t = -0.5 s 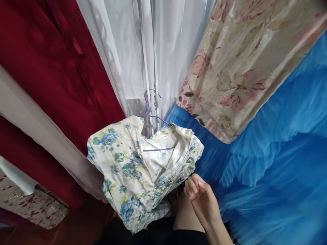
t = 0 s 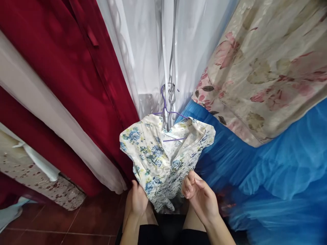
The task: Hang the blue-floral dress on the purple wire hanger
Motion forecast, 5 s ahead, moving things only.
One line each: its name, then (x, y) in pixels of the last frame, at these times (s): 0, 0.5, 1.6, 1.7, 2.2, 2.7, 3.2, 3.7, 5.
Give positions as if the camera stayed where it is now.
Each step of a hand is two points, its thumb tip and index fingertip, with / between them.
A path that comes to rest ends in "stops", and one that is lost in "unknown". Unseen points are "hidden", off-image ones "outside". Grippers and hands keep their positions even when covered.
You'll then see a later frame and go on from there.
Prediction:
blue-floral dress: hidden (161, 158) (168, 153) (167, 153) (163, 151) (176, 151) (193, 173) (195, 199) (167, 156)
right hand: (194, 177)/(192, 183) (171, 173)/(172, 183) (175, 124)/(173, 130) (175, 129)/(172, 135) (167, 141)/(170, 148) (174, 153)/(174, 160) (212, 173)/(211, 177) (216, 193)/(193, 184) (193, 123)/(186, 122)

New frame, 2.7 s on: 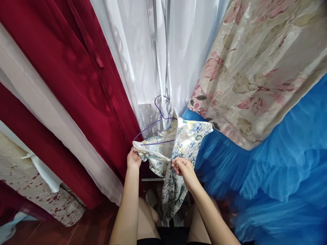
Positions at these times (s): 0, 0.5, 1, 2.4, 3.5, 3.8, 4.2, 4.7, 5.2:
blue-floral dress: (175, 158) (192, 178) (194, 203) (166, 162) (137, 212) (169, 175) (171, 170) (169, 167) (174, 164)
purple wire hanger: (163, 125) (163, 125) (163, 125) (163, 125) (146, 157) (184, 120) (169, 128) (174, 123) (174, 123)
left hand: (136, 147)/(135, 149) (180, 159)/(180, 165) (191, 195)/(195, 191) (134, 125)/(132, 123) (170, 134)/(173, 143) (148, 147)/(154, 143) (156, 177)/(153, 170) (168, 187)/(165, 179) (174, 190)/(176, 189)
right hand: (173, 159)/(173, 167) (211, 179)/(211, 182) (212, 196)/(192, 189) (188, 131)/(182, 130) (190, 156)/(192, 166) (219, 137)/(217, 140) (210, 138)/(206, 141) (169, 182)/(171, 195) (173, 186)/(173, 198)

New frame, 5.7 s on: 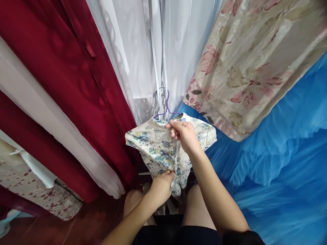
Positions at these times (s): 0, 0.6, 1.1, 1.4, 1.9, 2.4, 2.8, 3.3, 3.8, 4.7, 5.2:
blue-floral dress: (170, 151) (165, 150) (178, 154) (187, 156) (196, 166) (180, 183) (171, 171) (163, 163) (159, 160) (161, 164) (178, 159)
left hand: (168, 184)/(175, 182) (139, 120)/(141, 121) unknown
right hand: (170, 120)/(167, 129) (166, 140)/(167, 148) (182, 149)/(179, 155) (204, 156)/(202, 159) (195, 156)/(183, 160) (196, 170)/(200, 174) (191, 140)/(194, 144) (183, 131)/(182, 132) (182, 138)/(183, 141) (198, 140)/(204, 124) (203, 127)/(197, 133)

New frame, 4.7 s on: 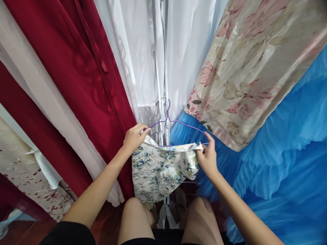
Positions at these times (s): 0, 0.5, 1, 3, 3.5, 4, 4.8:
blue-floral dress: (161, 169) (177, 165) (169, 163) (154, 163) (154, 160) (155, 162) (163, 155)
purple wire hanger: (169, 127) (167, 124) (168, 123) (159, 124) stops
left hand: (150, 129)/(149, 131) (139, 132)/(142, 133) (129, 143)/(131, 142) (147, 181)/(145, 175) (149, 179)/(148, 176) (138, 177)/(136, 174) (164, 185)/(166, 186)
right hand: (198, 148)/(204, 132) (202, 134)/(196, 140) (211, 137)/(200, 139) (164, 166)/(165, 171) (161, 169)/(162, 174) (166, 170)/(166, 179) (163, 154)/(161, 162)

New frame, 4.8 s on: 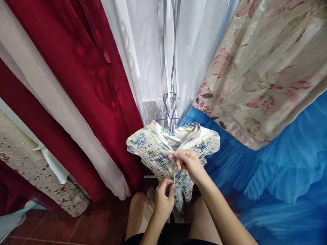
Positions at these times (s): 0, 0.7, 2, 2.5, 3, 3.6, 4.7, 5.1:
blue-floral dress: (171, 153) (169, 163) (184, 195) (197, 174) (174, 161) (171, 156) (152, 194) (180, 169)
purple wire hanger: (169, 121) (169, 121) (169, 121) (169, 121) (169, 121) (169, 121) (161, 154) (190, 113)
left hand: (173, 184)/(175, 185) (169, 131)/(173, 131) (192, 162)/(196, 164) (179, 171)/(175, 177) (143, 155)/(139, 157) (143, 124)/(142, 123) (180, 154)/(175, 135) (141, 141)/(155, 137)
right hand: (173, 153)/(171, 161) (174, 133)/(176, 144) (184, 180)/(185, 183) (218, 138)/(222, 141) (187, 127)/(185, 125) (199, 133)/(202, 137) (209, 146)/(210, 155) (235, 130)/(234, 134)

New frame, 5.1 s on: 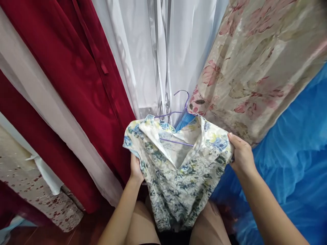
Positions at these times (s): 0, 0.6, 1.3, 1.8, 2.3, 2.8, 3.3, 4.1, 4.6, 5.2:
blue-floral dress: (176, 174) (170, 166) (174, 163) (174, 160) (173, 166) (171, 156) (185, 168) (176, 203) (191, 191) (160, 165)
purple wire hanger: (183, 120) (172, 126) stops
left hand: (138, 147)/(152, 142) (162, 179)/(157, 171) (172, 192)/(167, 183) (176, 188)/(175, 195) (168, 148)/(167, 139) (135, 128)/(137, 131) (151, 157)/(152, 158) (180, 164)/(182, 168) (160, 190)/(155, 192) (147, 135)/(151, 130)
right hand: (226, 134)/(226, 138) (218, 163)/(220, 159) (173, 186)/(173, 197) (179, 140)/(179, 150) (178, 139)/(174, 145) (174, 153)/(175, 162) (200, 166)/(198, 171) (177, 187)/(167, 183) (201, 165)/(197, 159) (191, 150)/(184, 147)

